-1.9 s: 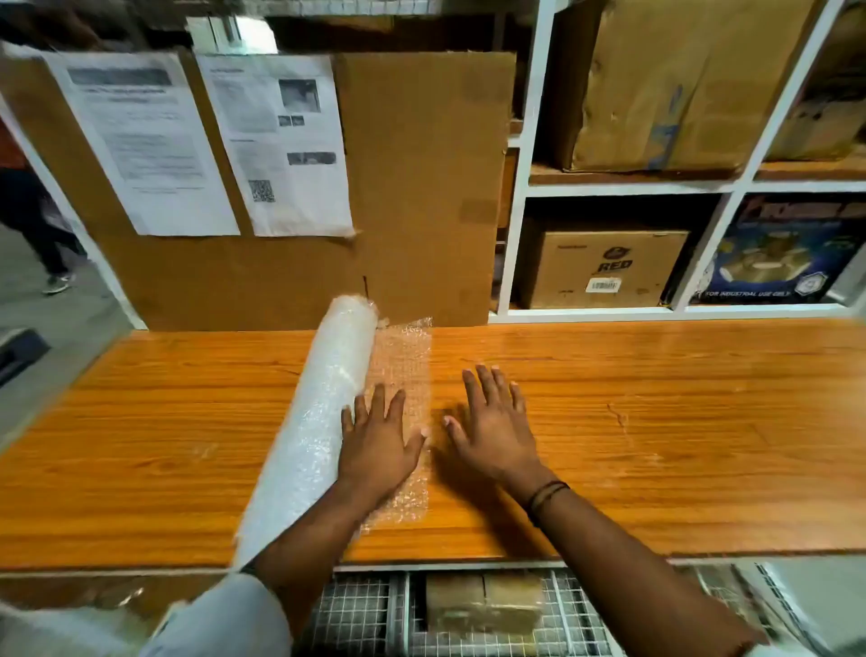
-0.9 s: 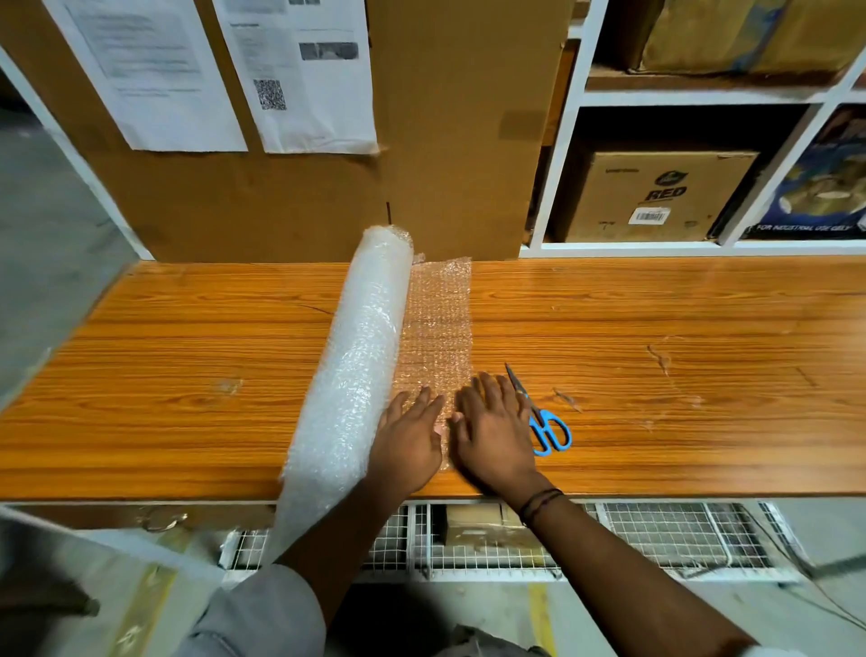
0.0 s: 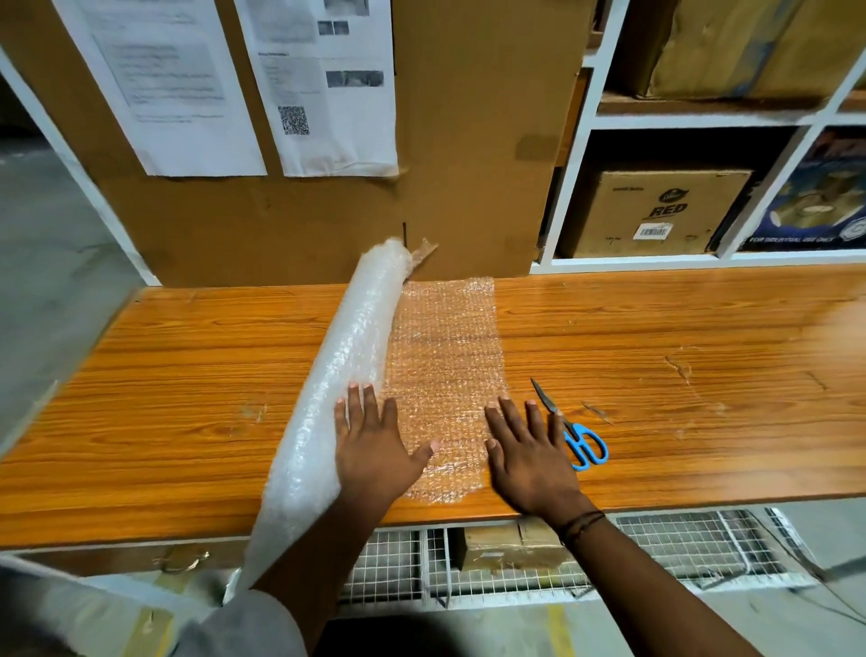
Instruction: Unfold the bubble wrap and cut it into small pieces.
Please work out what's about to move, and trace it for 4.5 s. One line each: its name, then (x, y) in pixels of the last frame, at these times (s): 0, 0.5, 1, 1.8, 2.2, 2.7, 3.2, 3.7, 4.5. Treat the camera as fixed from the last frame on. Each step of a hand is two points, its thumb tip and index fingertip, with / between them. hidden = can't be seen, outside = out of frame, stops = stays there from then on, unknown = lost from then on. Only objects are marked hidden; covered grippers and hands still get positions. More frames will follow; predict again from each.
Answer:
blue-handled scissors: (564, 425) (565, 420) (560, 432) (462, 525) (453, 553) (443, 562) (440, 530) (442, 527) (436, 502)
left hand: (435, 436)/(386, 392) (437, 442)/(410, 401) (437, 491)/(437, 450) (427, 496)/(428, 478) (416, 485)/(416, 484) (415, 478)/(415, 479) (420, 483)/(417, 483) (421, 487)/(416, 483) (413, 489)/(415, 483)
right hand: (490, 440)/(489, 408) (562, 455)/(567, 436) (574, 459)/(569, 434) (452, 562)/(452, 537) (429, 572)/(427, 567) (418, 578)/(408, 581) (415, 542)/(407, 553) (419, 537)/(411, 550) (416, 513)/(413, 547)

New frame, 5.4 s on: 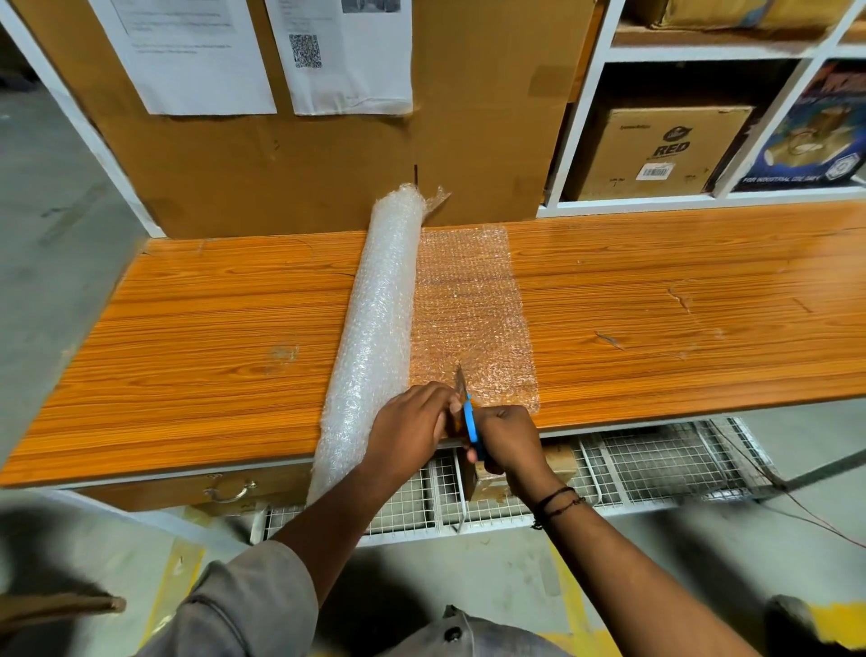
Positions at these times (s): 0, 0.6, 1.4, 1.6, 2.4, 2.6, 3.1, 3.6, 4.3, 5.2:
roll of bubble wrap: (372, 335) (368, 334) (344, 319) (344, 318) (346, 314) (345, 313) (346, 316) (347, 314) (348, 315) (349, 321)
blue-handled scissors: (467, 409) (458, 390) (437, 368) (443, 368) (445, 363) (443, 364) (439, 362) (437, 359) (436, 335) (459, 335)
left hand: (438, 415)/(452, 399) (437, 408)/(439, 402) (420, 360)/(418, 328) (421, 352)/(418, 328) (424, 340)/(423, 331) (428, 346)/(425, 340) (430, 348)/(427, 348) (427, 345)/(428, 342) (416, 350)/(423, 337) (423, 330)/(429, 323)
right hand: (465, 412)/(462, 436) (459, 397)/(457, 420) (424, 368)/(434, 393) (432, 372)/(441, 399) (440, 370)/(443, 391) (440, 371)/(442, 392) (428, 359)/(436, 391) (429, 356)/(431, 380) (433, 339)/(433, 356) (446, 335)/(453, 355)

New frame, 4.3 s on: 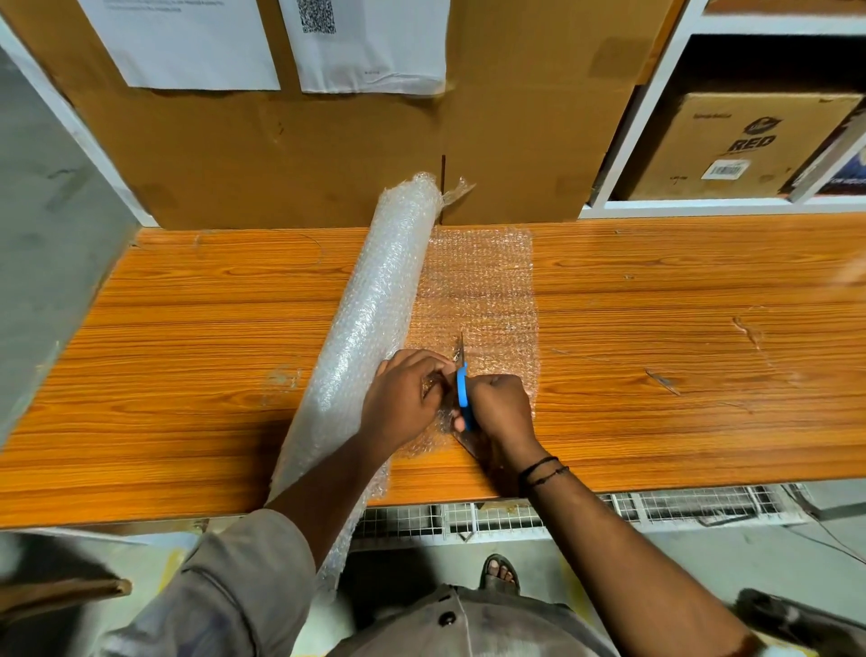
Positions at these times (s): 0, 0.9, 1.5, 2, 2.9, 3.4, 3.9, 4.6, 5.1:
roll of bubble wrap: (359, 341) (360, 352) (356, 338) (366, 327) stops
blue-handled scissors: (461, 377) (487, 377) (489, 373) (471, 362) (472, 353) (465, 329) (466, 322) (468, 307) (469, 288)
left hand: (436, 385)/(445, 370) (445, 363)/(452, 355) (462, 336)/(456, 328) (453, 334)/(454, 325) (451, 333)/(454, 319) (442, 328)/(450, 321) (437, 327)/(446, 315) (442, 321)/(444, 315) (446, 317)/(447, 315)
right hand: (458, 381)/(458, 403) (473, 377)/(480, 401) (474, 373)/(478, 395) (459, 356)/(464, 388) (458, 342)/(465, 373) (454, 321)/(456, 354) (454, 314)/(457, 340) (461, 307)/(461, 332) (460, 286)/(463, 310)

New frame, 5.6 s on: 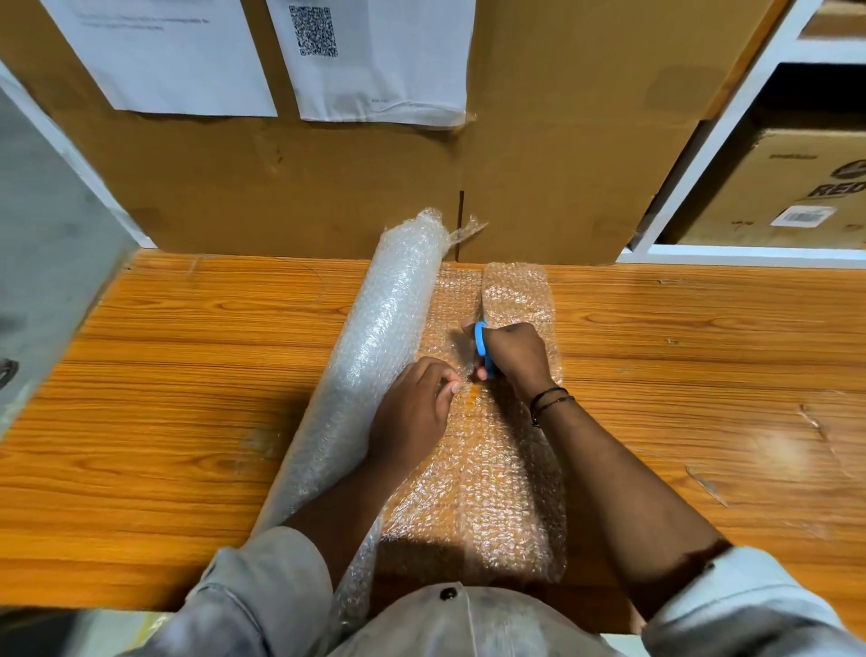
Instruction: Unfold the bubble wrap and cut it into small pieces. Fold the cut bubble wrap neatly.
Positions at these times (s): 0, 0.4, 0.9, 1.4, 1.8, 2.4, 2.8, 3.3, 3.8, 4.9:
blue-handled scissors: (480, 333) (480, 316) (483, 301) (491, 291) (509, 342) (602, 398) (611, 406) (616, 419) stops
small bubble wrap piece: hidden hidden hidden (523, 416) (523, 416) (523, 416) (523, 416) (524, 418) (523, 391) (522, 370)
left hand: (449, 383)/(450, 383) (449, 383)/(452, 382) (450, 379)/(450, 380) (448, 380)/(448, 380) (467, 386)/(458, 367) (485, 407)/(476, 373) (488, 407)/(479, 372) (485, 412)/(481, 391) (481, 414)/(485, 410) (491, 422)/(488, 392)
right hand: (473, 333)/(478, 359) (468, 310)/(479, 334) (476, 299)/(484, 317) (472, 286)/(486, 306) (493, 342)/(495, 366) (603, 414)/(636, 408) (600, 438)/(599, 432) (514, 578)/(507, 536) (516, 425)/(516, 424) (526, 462)/(519, 425)

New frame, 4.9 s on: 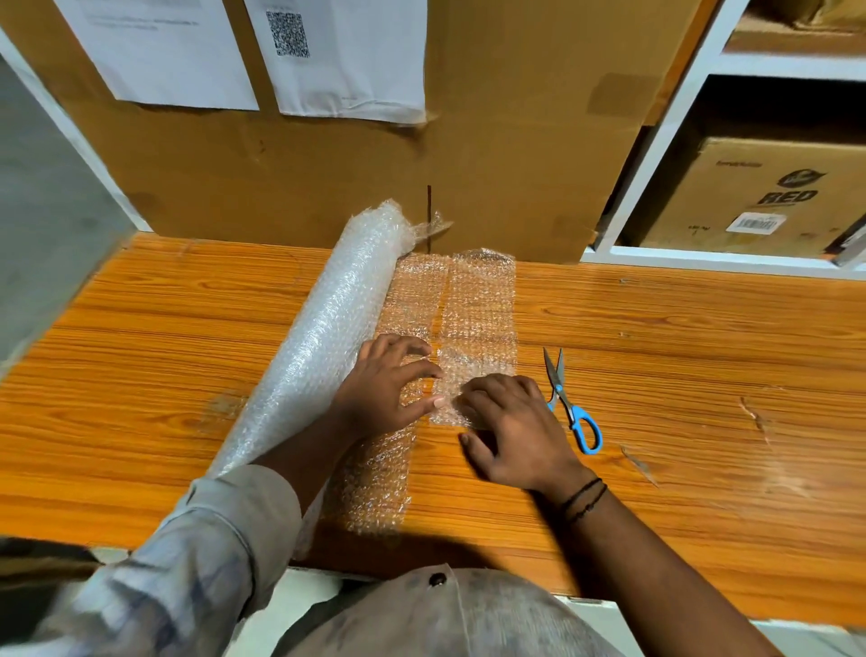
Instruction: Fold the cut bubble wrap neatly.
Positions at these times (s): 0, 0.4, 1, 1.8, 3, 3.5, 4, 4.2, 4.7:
small bubble wrap piece: (475, 352) (480, 349) (477, 327) (482, 324) (475, 320) (487, 318) (521, 302) (553, 301) (646, 307)
left hand: (439, 396)/(441, 371) (442, 395)/(449, 365) (451, 364)/(439, 368) (460, 343)/(452, 328) (456, 339)/(448, 298) (460, 341)/(454, 317) (511, 329)/(501, 303) (548, 320)/(537, 291) (628, 318)/(622, 285)
right hand: (467, 433)/(466, 401) (487, 410)/(486, 403) (481, 305)/(479, 306) (488, 374)/(487, 362) (478, 322)/(477, 310) (492, 343)/(478, 322) (530, 325)/(530, 303) (567, 324)/(573, 308) (647, 318)/(655, 297)

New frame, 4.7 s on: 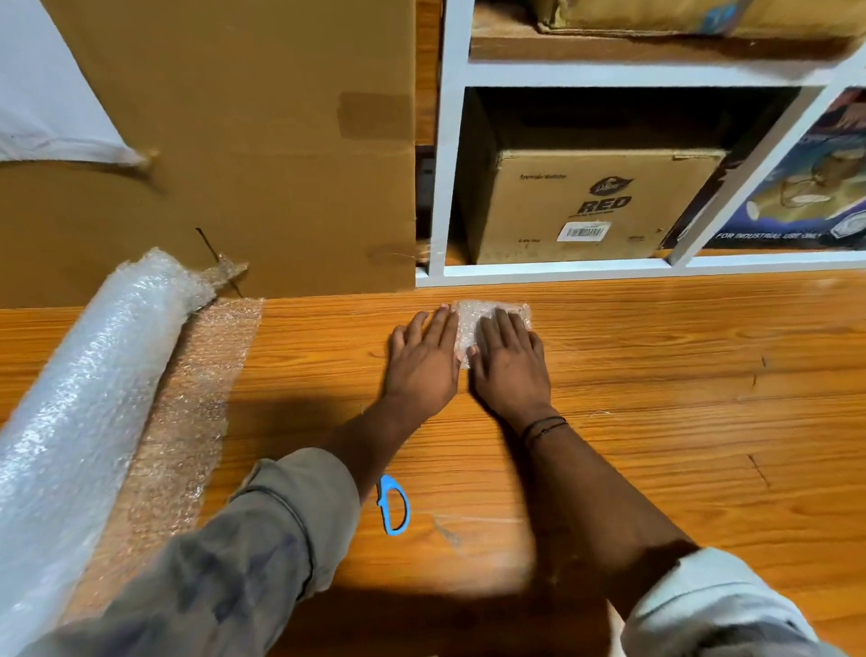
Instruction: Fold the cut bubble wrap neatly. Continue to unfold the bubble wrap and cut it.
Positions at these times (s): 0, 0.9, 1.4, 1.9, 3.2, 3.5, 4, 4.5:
roll of bubble wrap: (61, 440) (61, 440) (61, 440) (61, 440) (35, 481) (43, 476) (87, 489) (81, 492)
small bubble wrap piece: (487, 329) (476, 312) (483, 313) stops
left hand: (454, 353)/(449, 315) (453, 337)/(459, 298) (456, 335)/(443, 299) (410, 380)/(391, 341) (101, 531)/(115, 465) (96, 528)/(90, 455) (99, 526)/(86, 446) (35, 525)/(41, 440)
right hand: (475, 350)/(487, 322) (484, 333)/(492, 305) (492, 347)/(500, 313) (432, 398)/(435, 357) (108, 556)/(146, 482) (150, 552)/(180, 481) (99, 556)/(149, 481) (172, 533)/(194, 475)

